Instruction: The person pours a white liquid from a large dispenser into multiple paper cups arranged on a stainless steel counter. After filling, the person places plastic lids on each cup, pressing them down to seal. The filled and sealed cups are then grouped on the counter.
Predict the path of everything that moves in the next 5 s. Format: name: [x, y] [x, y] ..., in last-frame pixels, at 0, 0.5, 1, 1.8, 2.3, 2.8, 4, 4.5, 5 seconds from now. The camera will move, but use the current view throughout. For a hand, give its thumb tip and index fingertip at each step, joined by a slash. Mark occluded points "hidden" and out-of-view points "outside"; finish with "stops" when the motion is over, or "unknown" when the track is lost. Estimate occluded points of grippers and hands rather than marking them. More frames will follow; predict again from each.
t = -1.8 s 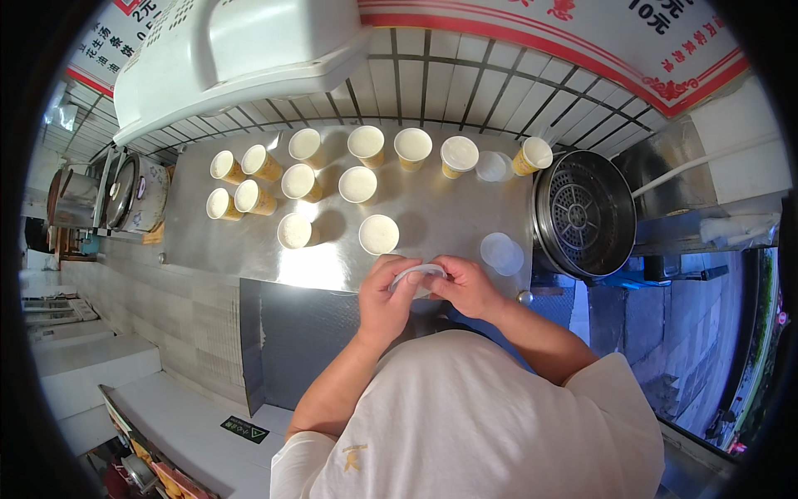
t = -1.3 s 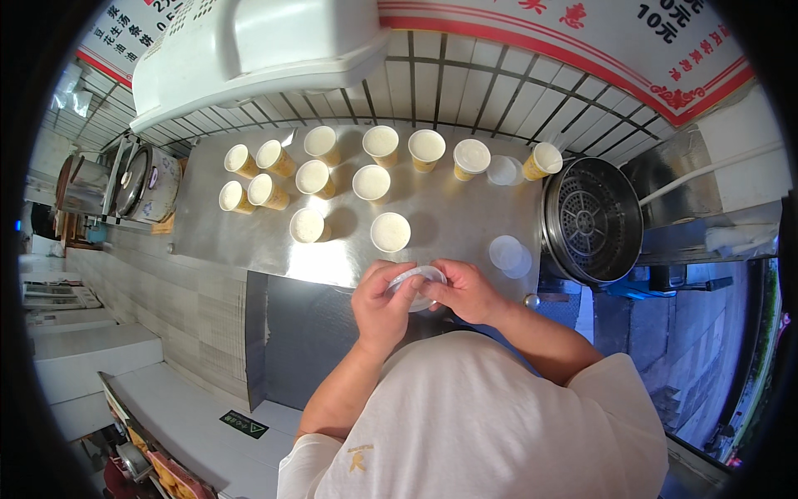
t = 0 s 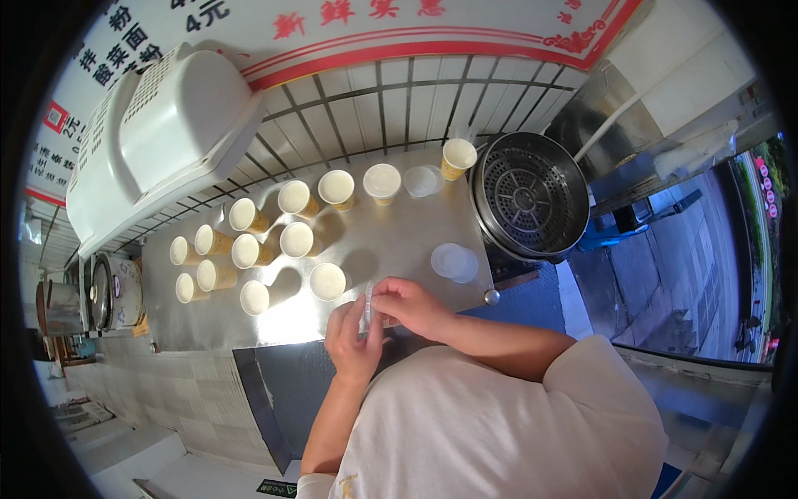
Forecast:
yellow paper cup of white liquid: [338, 190] [338, 190] [338, 190] [341, 191] [344, 199] [381, 240] [387, 249] stops
clear plastic cup lid: [369, 309] [398, 313] [375, 296] stops
clear plastic cup lid: hidden hidden [343, 353] [357, 378] [354, 378] [362, 333] [392, 309] [371, 306] [363, 311]
left hand: [374, 316]/[365, 297] [389, 334]/[393, 327] [343, 369]/[340, 370] [348, 382]/[347, 381] [348, 386]/[348, 377] [354, 336]/[352, 330] [385, 296]/[384, 287] [369, 307]/[363, 279] [366, 317]/[358, 287]
right hand: [373, 302]/[369, 304] [394, 333]/[394, 328] [388, 318]/[387, 312] [335, 213]/[361, 182] [336, 216]/[356, 195] [373, 256]/[381, 233] [388, 268]/[400, 226] [378, 307]/[372, 309] [367, 309]/[364, 316]

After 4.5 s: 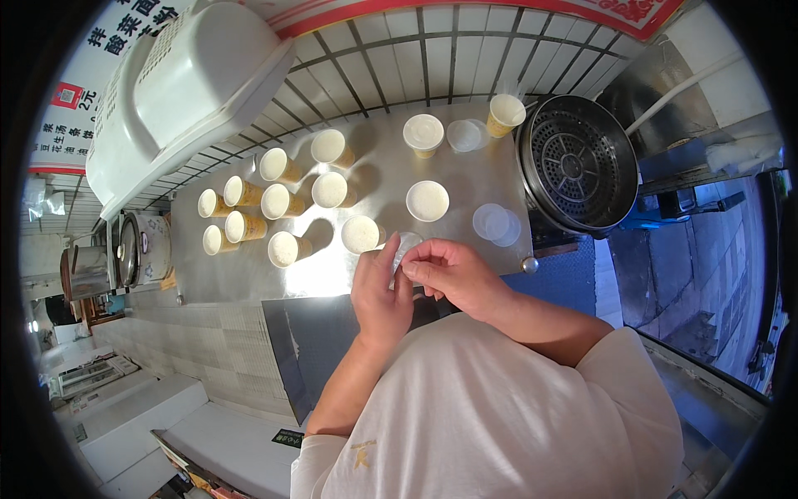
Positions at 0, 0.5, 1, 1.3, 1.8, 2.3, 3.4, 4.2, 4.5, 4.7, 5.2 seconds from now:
yellow paper cup of white liquid: [426, 201] [426, 201] [426, 201] [426, 201] [426, 201] [426, 201] [426, 201] [427, 200] [427, 200] [427, 199] [432, 181]
clear plastic cup lid: [403, 264] [389, 271] [390, 270] [392, 267] [395, 265] hidden [430, 199] [431, 197] [431, 197] [431, 196] [435, 178]
clear plastic cup lid: hidden hidden hidden hidden hidden [424, 270] [449, 247] stops
left hand: [400, 265]/[396, 235] [397, 276]/[390, 244] [397, 278]/[391, 245] [395, 277]/[392, 243] [398, 277]/[395, 242] [412, 291]/[418, 275] [420, 230]/[416, 219] [443, 215]/[445, 184] [442, 214]/[441, 181] [439, 207]/[411, 179] [431, 179]/[415, 175]
right hand: [410, 267]/[404, 268] [398, 268]/[394, 275] [399, 268]/[394, 275] [401, 266]/[397, 274] [403, 268]/[401, 276] [420, 288]/[421, 285] [456, 273]/[456, 267] [451, 273]/[453, 264] [450, 273]/[453, 263] [451, 271]/[453, 262] [455, 268]/[456, 262]

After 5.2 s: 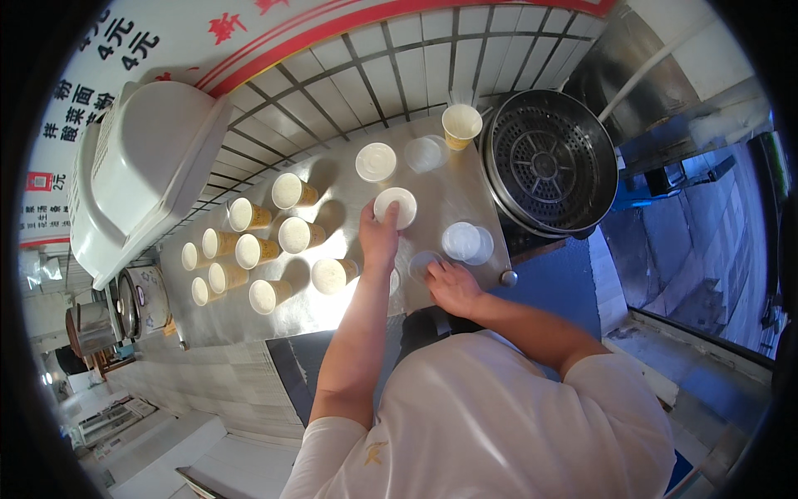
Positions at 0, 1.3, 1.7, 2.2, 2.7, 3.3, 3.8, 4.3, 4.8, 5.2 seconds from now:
yellow paper cup of white liquid: [332, 276] [341, 273] [341, 273] [344, 271] [342, 251] [340, 225] [336, 176] stops
clear plastic cup lid: [388, 281] [287, 289] [326, 275] [332, 273] [334, 250] [338, 223] [333, 172] stops
clear plastic cup lid: [425, 267] [384, 284] [384, 284] [384, 284] [384, 284] [384, 284] [384, 279] [356, 296] [309, 306] [339, 275]
left hand: [394, 206]/[380, 203] [294, 280]/[286, 274] [357, 286]/[349, 278] [363, 273]/[330, 249] [361, 271]/[339, 248] [341, 225]/[342, 220] [347, 228]/[344, 227] [335, 292]/[346, 288] [278, 301]/[298, 289] [298, 298]/[322, 312]
right hand: [434, 289]/[434, 284] [353, 289]/[346, 250] [358, 276]/[346, 254] [354, 278]/[345, 252] [357, 280]/[344, 256] [407, 294]/[403, 272] [402, 279]/[408, 272] [369, 289]/[376, 286] [324, 312]/[328, 301] [349, 274]/[353, 274]

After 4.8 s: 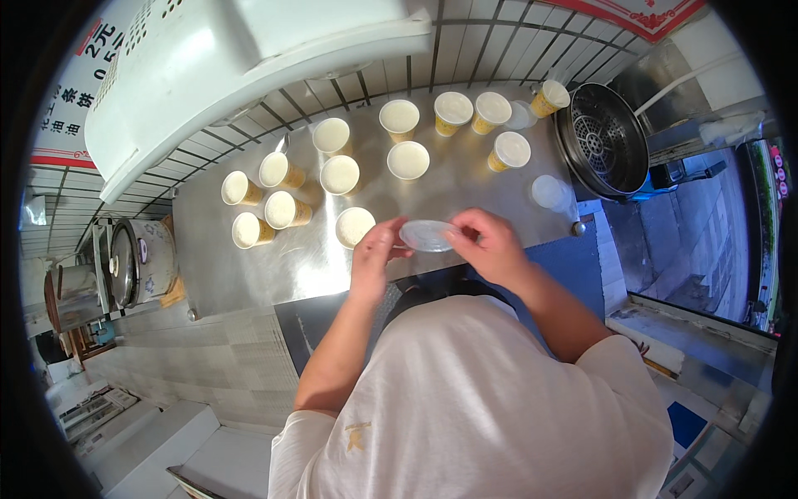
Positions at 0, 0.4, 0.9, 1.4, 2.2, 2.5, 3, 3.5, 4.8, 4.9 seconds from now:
yellow paper cup of white liquid: [408, 161] [408, 161] [408, 161] [408, 161] [408, 161] [408, 161] [408, 161] [408, 163] [455, 204] [455, 204]
clear plastic cup lid: [428, 235] [451, 207] [453, 208] [443, 226] [434, 253] [424, 254] [401, 266] [414, 307] [448, 207] [449, 207]
left hand: [389, 228]/[406, 219] [403, 231]/[426, 249] [420, 239]/[429, 249] [432, 239]/[435, 239] [404, 252]/[392, 222] [404, 249]/[420, 241] [385, 259]/[387, 255] [409, 294]/[412, 290] [467, 225]/[457, 186] [466, 224]/[456, 186]
right hand: [452, 238]/[452, 228] [466, 205]/[464, 208] [469, 206]/[468, 208] [459, 226]/[461, 224] [457, 247]/[457, 239] [439, 252]/[437, 250] [423, 228]/[421, 212] [403, 191]/[406, 153] [440, 226]/[437, 198] [440, 226]/[437, 198]

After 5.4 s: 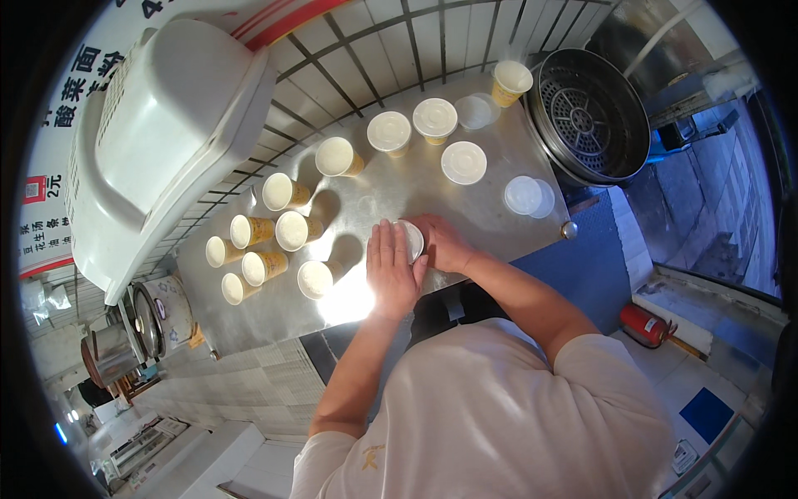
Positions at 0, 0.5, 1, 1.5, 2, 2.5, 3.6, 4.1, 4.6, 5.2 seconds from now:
yellow paper cup of white liquid: [405, 241] [407, 241] [407, 240] [406, 240] [405, 239] [404, 241] [404, 240] [403, 229] [407, 180] [409, 179]
clear plastic cup lid: [404, 240] [406, 239] [406, 240] [406, 240] [406, 241] [404, 242] [404, 240] [403, 228] [407, 177] [408, 177]
clear plastic cup lid: [540, 200] [540, 200] [540, 200] [540, 200] [540, 200] [540, 200] [540, 200] [540, 200] [539, 198] [463, 244]
left hand: [425, 256]/[399, 225] [429, 246]/[411, 216] [428, 244]/[420, 215] [428, 244]/[415, 216] [426, 247]/[408, 217] [428, 248]/[402, 219] [420, 250]/[418, 223] [389, 225]/[394, 216] [388, 187]/[387, 182] [432, 250]/[448, 253]
right hand: [409, 250]/[400, 227] [413, 246]/[404, 225] [415, 245]/[403, 222] [411, 245]/[402, 218] [410, 249]/[404, 218] [410, 249]/[403, 217] [416, 248]/[405, 216] [432, 248]/[433, 214] [512, 218]/[516, 207] [470, 267]/[468, 263]

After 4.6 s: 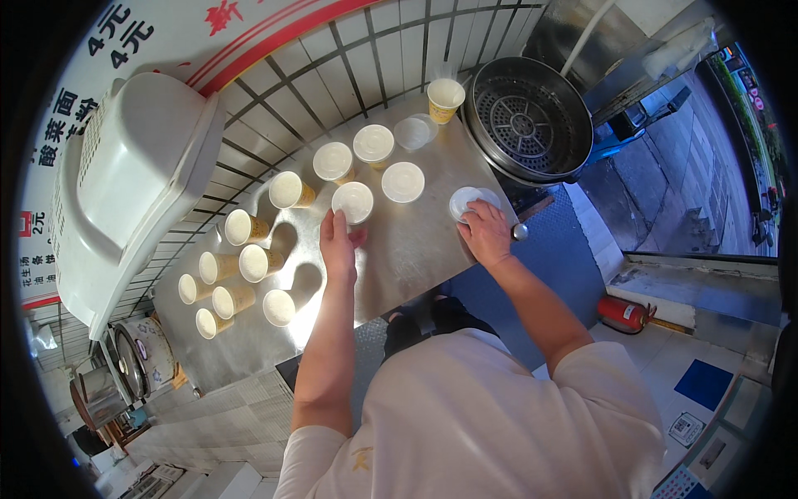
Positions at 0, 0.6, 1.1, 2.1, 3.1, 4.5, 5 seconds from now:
yellow paper cup of white liquid: [289, 191] [289, 191] [289, 191] [291, 192] [334, 263] [387, 264] hidden
clear plastic cup lid: [485, 206] [409, 260] [338, 300] [323, 376] [339, 363] [385, 263] hidden
left hand: [339, 214]/[339, 209] [385, 269]/[402, 270] [337, 303]/[344, 298] [328, 374]/[332, 371] [340, 366]/[339, 358] [405, 274]/[378, 243] [409, 272]/[396, 244]
right hand: [462, 229]/[464, 218] [423, 281]/[419, 277] [361, 299]/[354, 280] [299, 207]/[322, 172] [345, 274]/[348, 242] [386, 275]/[382, 251] [386, 278]/[381, 247]

